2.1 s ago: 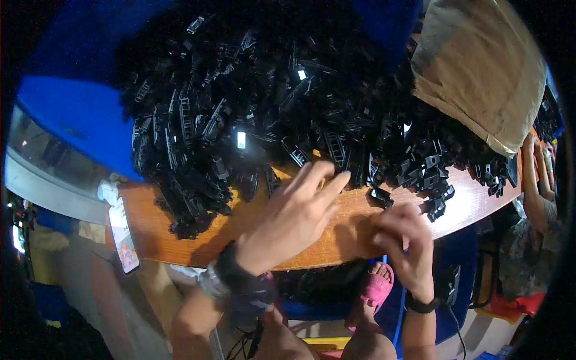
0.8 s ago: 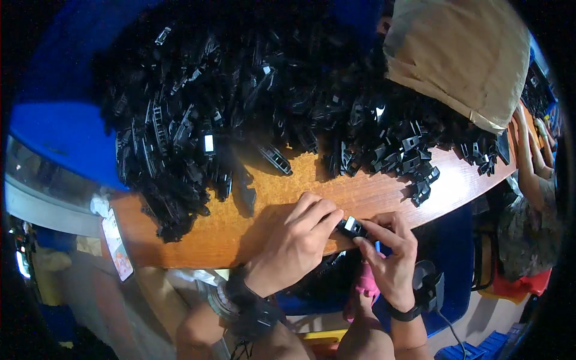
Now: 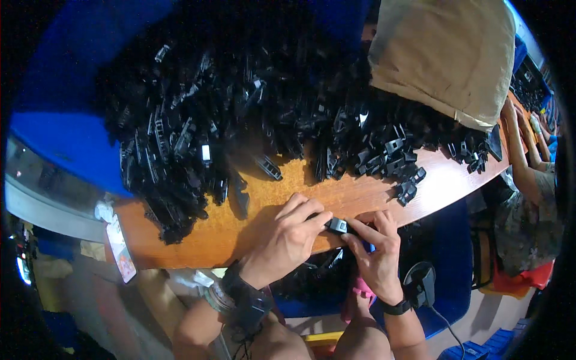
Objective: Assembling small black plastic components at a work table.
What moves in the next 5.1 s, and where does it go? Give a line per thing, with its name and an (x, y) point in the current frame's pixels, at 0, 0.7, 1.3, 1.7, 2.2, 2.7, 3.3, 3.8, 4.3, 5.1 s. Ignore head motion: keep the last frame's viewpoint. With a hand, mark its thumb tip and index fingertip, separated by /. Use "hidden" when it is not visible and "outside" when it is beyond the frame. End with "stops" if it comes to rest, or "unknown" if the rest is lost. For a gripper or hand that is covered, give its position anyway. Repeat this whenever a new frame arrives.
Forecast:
long black plastic lever: hidden (315, 191) (327, 227) (327, 231) hidden hidden hidden hidden hidden hidden
small black plastic clip: hidden (336, 197) (378, 209) (347, 233) hidden hidden hidden hidden hidden hidden
long black plastic lever: hidden (327, 161) (327, 161) (327, 161) (327, 161) (316, 215) (314, 230) hidden hidden hidden
small black plastic clip: hidden hidden hidden hidden hidden (385, 206) (336, 231) hidden hidden hidden
long black plastic lever: hidden hidden hidden hidden hidden hidden hidden hidden (333, 141) (303, 231)
left hand: (322, 228)/(330, 214) (305, 236)/(318, 214) (323, 220)/(335, 200) (313, 234)/(321, 219) (331, 216)/(336, 188) (303, 242)/(303, 225) (300, 238)/(301, 224) (321, 237)/(323, 218) (328, 172)/(333, 155) (284, 234)/(296, 215)
right hand: (346, 238)/(349, 222) (347, 208)/(345, 195) (379, 221)/(377, 202) (353, 246)/(355, 224) (332, 277)/(321, 262) (397, 216)/(399, 205) (346, 243)/(342, 222) (333, 275)/(322, 261) (384, 204)/(386, 180) (369, 210)/(366, 185)

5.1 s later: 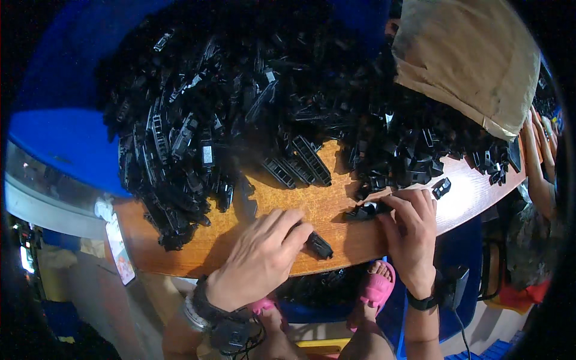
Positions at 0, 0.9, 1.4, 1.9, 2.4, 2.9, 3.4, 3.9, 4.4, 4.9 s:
long black plastic lever: (315, 243) (323, 254) (319, 275) hidden hidden hidden hidden hidden hidden hidden
small black plastic clip: (382, 207) (347, 255) (334, 275) hidden hidden hidden hidden hidden hidden hidden
long black plastic lever: (247, 199) (247, 199) (247, 199) (280, 234) (309, 255) (304, 294) hidden hidden hidden hidden
small black plastic clip: hidden (376, 208) (376, 208) (377, 209) (335, 253) (325, 289) hidden hidden hidden hidden
long black plastic lever: (279, 172) (279, 172) (279, 172) (279, 172) (279, 172) (279, 172) (294, 214) (309, 257) (305, 298) hidden
small black plastic clip: (357, 214) (357, 214) (357, 214) (357, 214) (357, 214) (357, 214) (355, 221) (338, 258) (322, 298) hidden
long black plastic lever: hidden hidden hidden hidden hidden hidden (292, 168) (284, 183) (284, 183) (312, 241)
left hand: (294, 244)/(309, 225) (306, 263)/(309, 244) (309, 272)/(312, 252) (276, 254)/(274, 239) (300, 265)/(302, 246) (304, 275)/(311, 252) (275, 205)/(290, 181) (292, 262)/(295, 249) (311, 274)/(311, 241) (299, 252)/(305, 235)
right hand: (388, 220)/(388, 194) (360, 268)/(357, 249) (347, 283)/(344, 265) (385, 215)/(381, 193) (346, 264)/(342, 241) (332, 293)/(323, 275) (366, 224)/(360, 205) (349, 268)/(345, 240) (334, 301)/(322, 287) (374, 210)/(376, 189)

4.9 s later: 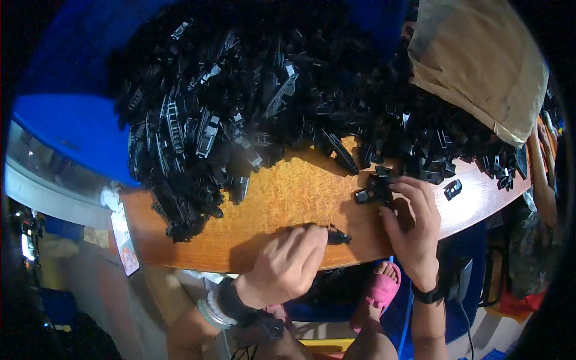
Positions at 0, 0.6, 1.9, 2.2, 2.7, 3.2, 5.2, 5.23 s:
long black plastic lever: (329, 235) (323, 250) hidden hidden hidden hidden hidden hidden
small black plastic clip: (396, 194) (346, 257) hidden hidden hidden hidden hidden hidden
long black plastic lever: (342, 153) (342, 153) hidden (324, 251) (326, 245) hidden hidden hidden
small black plastic clip: hidden (385, 181) (384, 181) (370, 183) (348, 246) hidden hidden hidden
small black plastic clip: (364, 195) (364, 195) (364, 195) (364, 195) (364, 195) (364, 195) (323, 252) (326, 253)
left hand: (316, 246)/(323, 229) (309, 256)/(309, 239) (333, 187)/(349, 165) (327, 265)/(323, 237) (315, 252)/(316, 238) (337, 194)/(341, 161) (307, 258)/(315, 242) (309, 262)/(316, 242)
right hand: (391, 208)/(394, 187) (355, 267)/(350, 242) (397, 196)/(392, 173) (385, 193)/(382, 175) (362, 258)/(357, 235) (378, 234)/(370, 206) (330, 268)/(330, 243) (332, 271)/(332, 247)

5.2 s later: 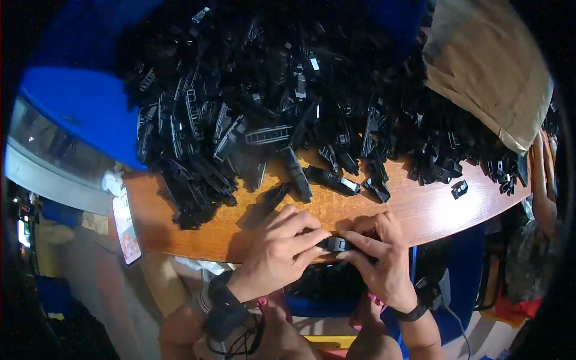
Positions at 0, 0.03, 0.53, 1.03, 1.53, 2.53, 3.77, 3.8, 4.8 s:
long black plastic lever: (333, 181) (333, 181) (355, 213) (345, 232) (343, 233) hidden hidden hidden hidden
small black plastic clip: (376, 190) (376, 190) (373, 192) (370, 232) (359, 234) hidden hidden hidden hidden
long black plastic lever: (265, 206) (265, 206) (265, 206) (265, 206) (265, 206) (319, 229) (356, 237) (357, 235) hidden
small black plastic clip: (459, 189) (459, 189) (459, 189) (459, 189) (459, 189) (418, 221) (369, 239) (370, 237) hidden
long black plastic lever: (296, 175) (296, 175) (296, 175) (296, 175) (296, 175) (296, 175) (296, 175) (296, 175) (326, 216)
left hand: (318, 250)/(327, 233) (320, 254)/(329, 234) (339, 221)/(349, 201) (332, 241)/(336, 223) (339, 252)/(344, 229) (301, 263)/(310, 250) (348, 243)/(360, 225) (348, 243)/(360, 225) (312, 239)/(319, 227)
right hand: (340, 260)/(342, 235) (342, 264)/(344, 239) (383, 207)/(389, 192) (381, 241)/(379, 224) (367, 254)/(362, 234) (426, 214)/(410, 208) (367, 255)/(373, 231) (367, 255)/(373, 232) (420, 201)/(420, 166)

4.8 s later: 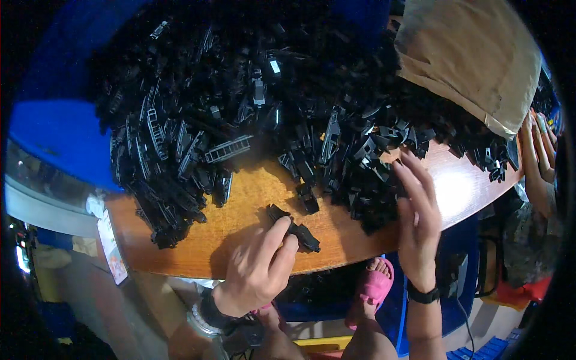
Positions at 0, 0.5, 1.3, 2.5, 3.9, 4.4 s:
long black plastic lever: (293, 229) (294, 229) (309, 253) hidden hidden hidden
small black plastic clip: hidden (375, 216) (333, 251) hidden hidden hidden
small black plastic clip: (308, 199) (308, 199) (308, 199) (315, 230) (306, 253) hidden
left hand: (286, 250)/(291, 238) (299, 254)/(306, 232) (290, 262)/(293, 246) (293, 208)/(300, 195) (286, 261)/(284, 246) (293, 181)/(269, 179)
right hand: (398, 202)/(394, 166) (387, 227)/(385, 203) (346, 263)/(341, 242) (327, 248)/(326, 232) (324, 262)/(316, 241) (375, 222)/(373, 206)

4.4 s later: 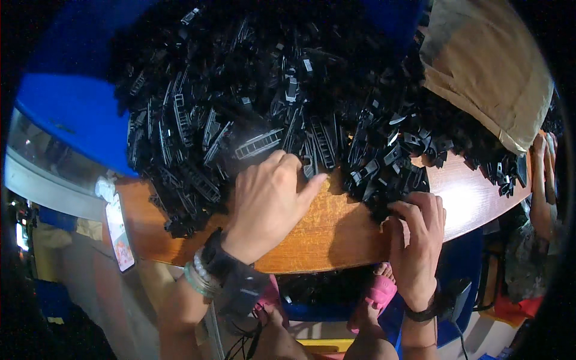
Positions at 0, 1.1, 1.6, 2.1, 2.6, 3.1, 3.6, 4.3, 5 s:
long black plastic lever: (309, 160) (329, 250) (315, 287) hidden hidden hidden hidden hidden hidden
small black plastic clip: (385, 213) (356, 251) (332, 288) hidden hidden hidden hidden hidden hidden
long black plastic lever: (322, 144) (322, 144) (322, 144) (344, 205) (327, 247) (315, 256) hidden hidden hidden
small black plastic clip: hidden hidden hidden (416, 210) (351, 243) (333, 255) hidden hidden hidden
long black plastic lever: (258, 144) (258, 144) (258, 144) (258, 144) (258, 144) (258, 144) (269, 137) (316, 243) (317, 245)
small black plastic clip: hidden hidden hidden hidden hidden hidden hidden (404, 219) (343, 244)
left hand: (317, 179)/(293, 175) (311, 258)/(316, 242) (323, 266)/(331, 247) (320, 213)/(332, 195) (310, 257)/(312, 245) (313, 264)/(318, 246) (262, 153)/(261, 132) (301, 254)/(302, 241) (302, 253)/(304, 238)
right hand: (393, 224)/(393, 209) (362, 268)/(361, 240) (346, 297)/(339, 283) (414, 224)/(425, 208) (359, 258)/(361, 234) (349, 265)/(346, 243) (411, 223)/(423, 206) (406, 233)/(411, 212) (356, 252)/(352, 231)

